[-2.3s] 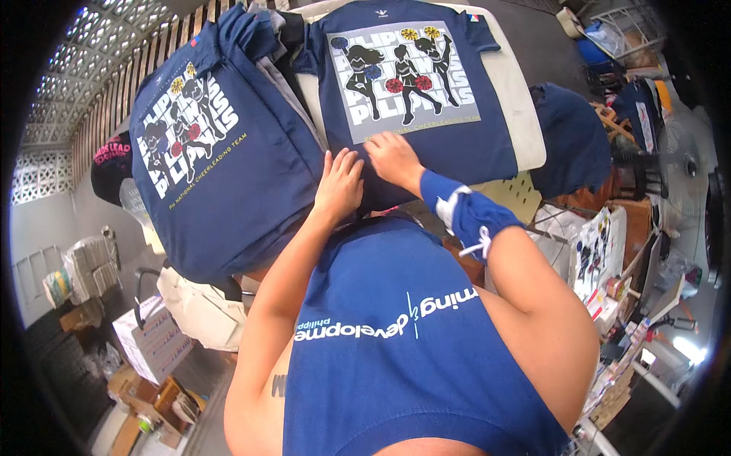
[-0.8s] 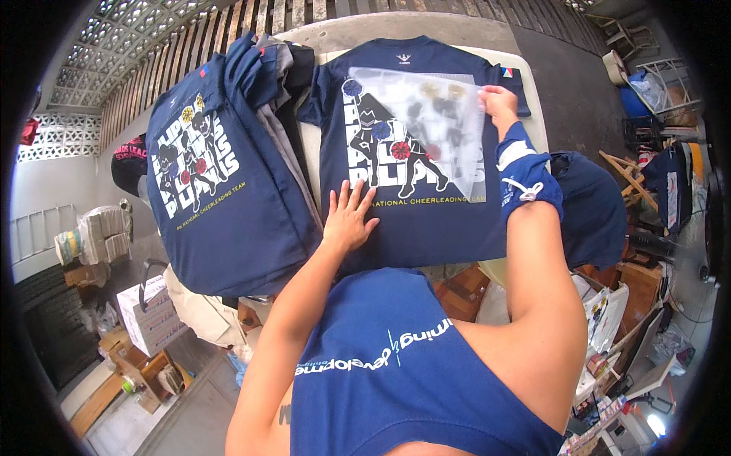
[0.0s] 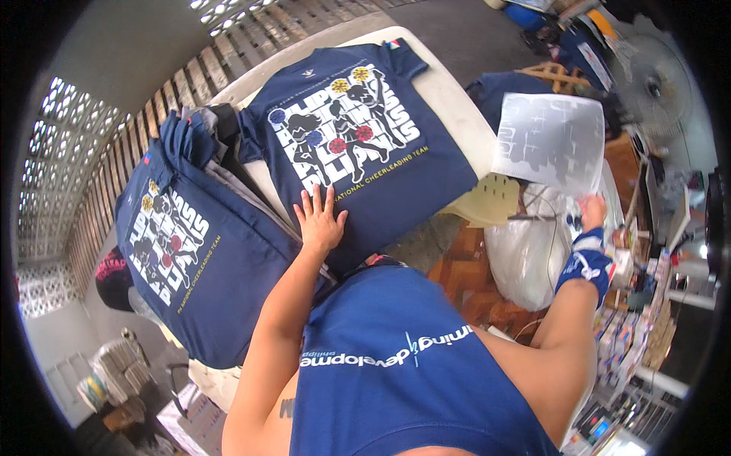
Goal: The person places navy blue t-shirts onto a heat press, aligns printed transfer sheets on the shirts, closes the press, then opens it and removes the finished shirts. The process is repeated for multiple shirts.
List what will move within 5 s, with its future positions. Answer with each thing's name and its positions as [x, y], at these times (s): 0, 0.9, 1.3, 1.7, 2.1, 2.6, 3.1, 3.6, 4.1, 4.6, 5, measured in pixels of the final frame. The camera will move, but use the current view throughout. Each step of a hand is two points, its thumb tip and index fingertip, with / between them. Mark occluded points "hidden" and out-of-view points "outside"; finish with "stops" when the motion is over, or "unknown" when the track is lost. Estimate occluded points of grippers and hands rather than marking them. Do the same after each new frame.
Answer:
navy printed t-shirt: [348, 148] [348, 148] [348, 148] [348, 148] [340, 150] [356, 145] [506, 313] [426, 442] outside outside outside
large translucent transfer film: [549, 141] [525, 303] [532, 291] [548, 305] hidden hidden hidden hidden hidden hidden hidden
left hand: [344, 213]/[328, 187] [321, 202]/[299, 180] [340, 224]/[314, 203] [346, 228]/[316, 208] [305, 215]/[282, 218] [261, 105]/[269, 108] [445, 358]/[460, 363] [434, 432]/[434, 439] [464, 436]/[467, 441] [505, 436]/[511, 440] outside
right hand: [587, 192]/[588, 192] [492, 335]/[491, 340] [498, 325]/[487, 332] [514, 321]/[512, 323] [502, 272]/[498, 266] [443, 324]/[444, 322] [490, 321]/[491, 305] [425, 442]/[420, 438] outside outside outside

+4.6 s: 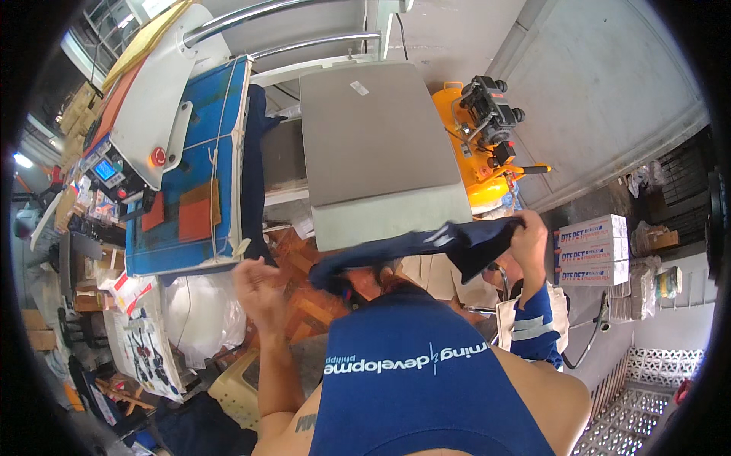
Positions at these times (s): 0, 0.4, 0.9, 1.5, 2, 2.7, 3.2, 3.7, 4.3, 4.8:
navy printed t-shirt: [423, 245] [434, 241] [430, 240] [386, 102] [369, 154] [373, 155] [371, 161] [321, 154] stops
narrow clear transfer film: hidden hidden hidden [385, 136] [363, 121] [367, 93] [363, 93] [367, 96] [541, 108] [507, 165]
left hand: [282, 270]/[273, 259] [400, 265]/[398, 236] [325, 288]/[323, 275] [205, 50]/[200, 53] [277, 75]/[277, 79] [306, 211]/[298, 209] [308, 227]/[307, 232] [309, 232]/[309, 224] [211, 220]/[201, 210] [157, 191]/[137, 208]
right hand: [520, 226]/[516, 216] [472, 241]/[460, 231] [564, 212]/[562, 197] [527, 35]/[526, 33] [420, 58]/[422, 62] [470, 186]/[469, 199] [405, 151]/[406, 147] [324, 103]/[319, 98] [571, 114]/[575, 114] [491, 157]/[488, 149]

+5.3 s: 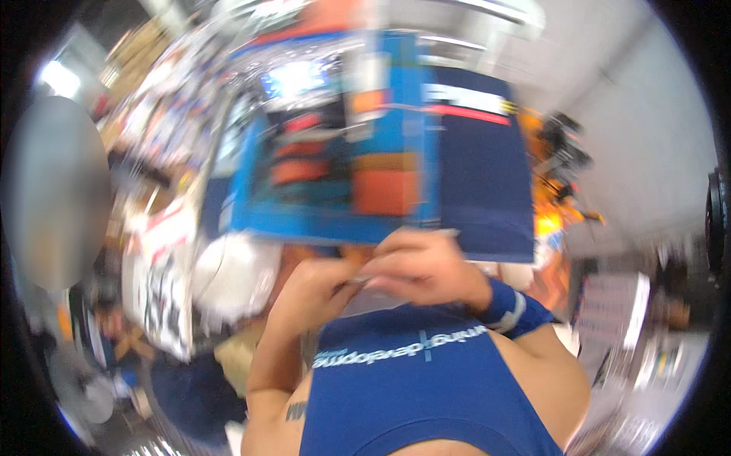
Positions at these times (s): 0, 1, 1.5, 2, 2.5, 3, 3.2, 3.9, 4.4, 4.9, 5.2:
blue and white heat press head: [337, 131] [458, 105] [476, 113] [457, 115] [457, 125] [434, 108] stops
navy printed t-shirt: [314, 163] [314, 163] [314, 163] [314, 163] [314, 163] [303, 161] [281, 156] [147, 322] outside outside outside
left hand: [353, 285]/[353, 267] [243, 299]/[246, 301] [266, 282]/[274, 286] [243, 258]/[247, 260] [237, 224]/[247, 225] [209, 233]/[215, 234] [172, 197]/[183, 189] [151, 431]/[146, 424] outside [335, 455]/outside [305, 452]/outside
right hand: [383, 271]/[373, 257] [502, 139]/[529, 146] [534, 121]/[585, 127] [519, 122]/[582, 123] [534, 127]/[595, 131] [355, 230]/[360, 229] [349, 180]/[345, 179] [33, 184]/[40, 180] outside [257, 357]/[255, 351] [306, 250]/[305, 250]

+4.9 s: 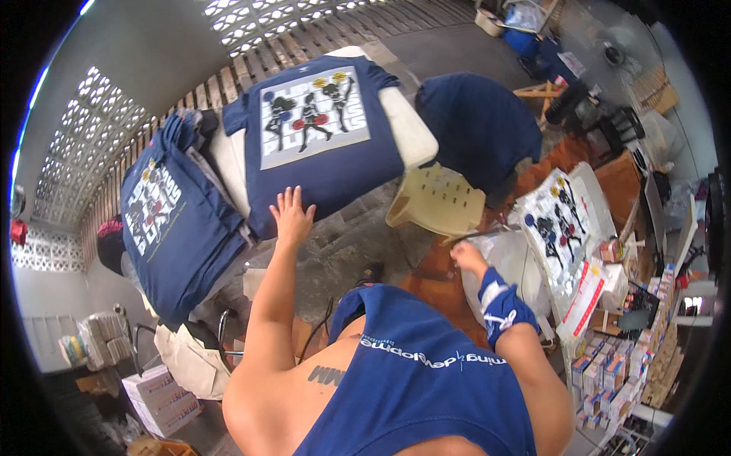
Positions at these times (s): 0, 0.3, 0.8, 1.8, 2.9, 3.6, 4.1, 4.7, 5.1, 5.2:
navy t-shirt with plain front: [477, 120] [477, 120] [479, 128] [556, 148] [510, 380] [542, 429] [529, 448] [508, 433] stops
left hand: [307, 209]/[290, 192] [340, 188]/[329, 182] [426, 95]/[421, 95] [552, 136]/[570, 151] [569, 334]/[572, 339] [609, 377]/[616, 373] [586, 428]/[587, 425] [568, 430]/[568, 427] [530, 450]/[534, 454] [531, 450]/[537, 450]
right hand: [450, 254]/[455, 255] [457, 361]/[458, 358] [439, 339]/[438, 339] [553, 235]/[542, 219] [429, 437]/[438, 437] outside outside outside outside outside

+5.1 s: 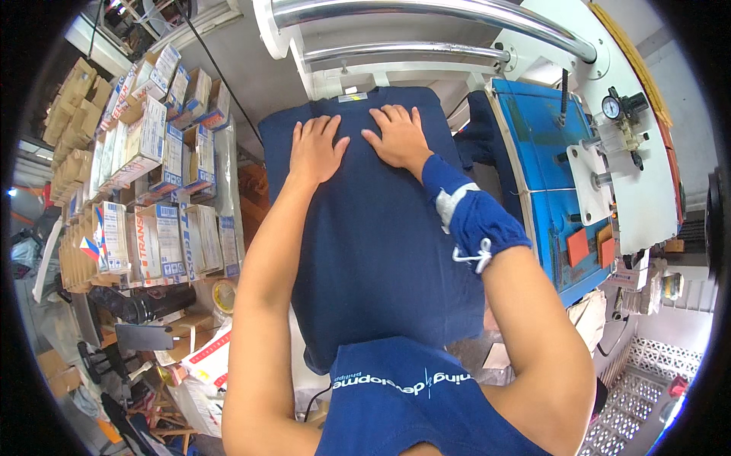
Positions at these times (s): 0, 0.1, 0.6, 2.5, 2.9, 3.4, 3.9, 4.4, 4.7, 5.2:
navy t-shirt with plain front: [377, 222] [377, 222] [374, 233] [379, 239] [372, 218] [372, 217] [376, 215] [376, 229] stops
left hand: [339, 135]/[331, 116] [334, 132]/[321, 115] [298, 292]/[293, 279] [305, 321]/[314, 318] [249, 169]/[277, 167] [246, 169]/[251, 167] [262, 172]/[272, 174] [294, 310]/[307, 307] [303, 301]/[312, 291] [262, 331]/[243, 331]
right hand: [370, 130]/[379, 109] [372, 125]/[386, 104] [465, 259]/[475, 242] [481, 276]/[467, 274] [465, 135]/[443, 137] [473, 139]/[461, 143] [463, 140]/[467, 147] [485, 269]/[469, 270] [481, 266]/[467, 264] [499, 257]/[500, 257]

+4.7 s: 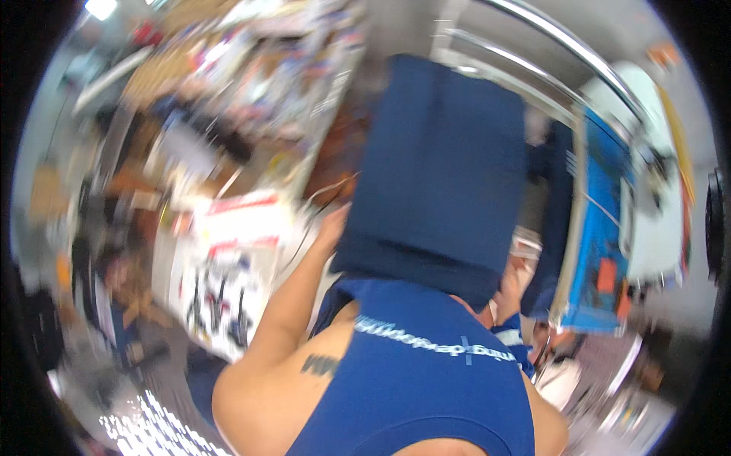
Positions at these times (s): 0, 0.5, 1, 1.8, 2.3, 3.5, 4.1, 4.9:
Team PHI Cheerleading transfer sheet: [243, 220] [243, 220] [243, 219] [499, 191] [462, 155] [468, 117] stops
left hand: [346, 207]/[357, 205] [289, 220]/[271, 212] [293, 224]/[278, 214] [411, 209]/[401, 207] [396, 133]/[404, 136] [405, 140]/[400, 120] unknown
right hand: [507, 255]/[495, 250] [524, 256]/[524, 259] [499, 247]/[505, 240] [467, 230]/[461, 230] [498, 233]/[502, 229] [488, 169]/[503, 157] stops

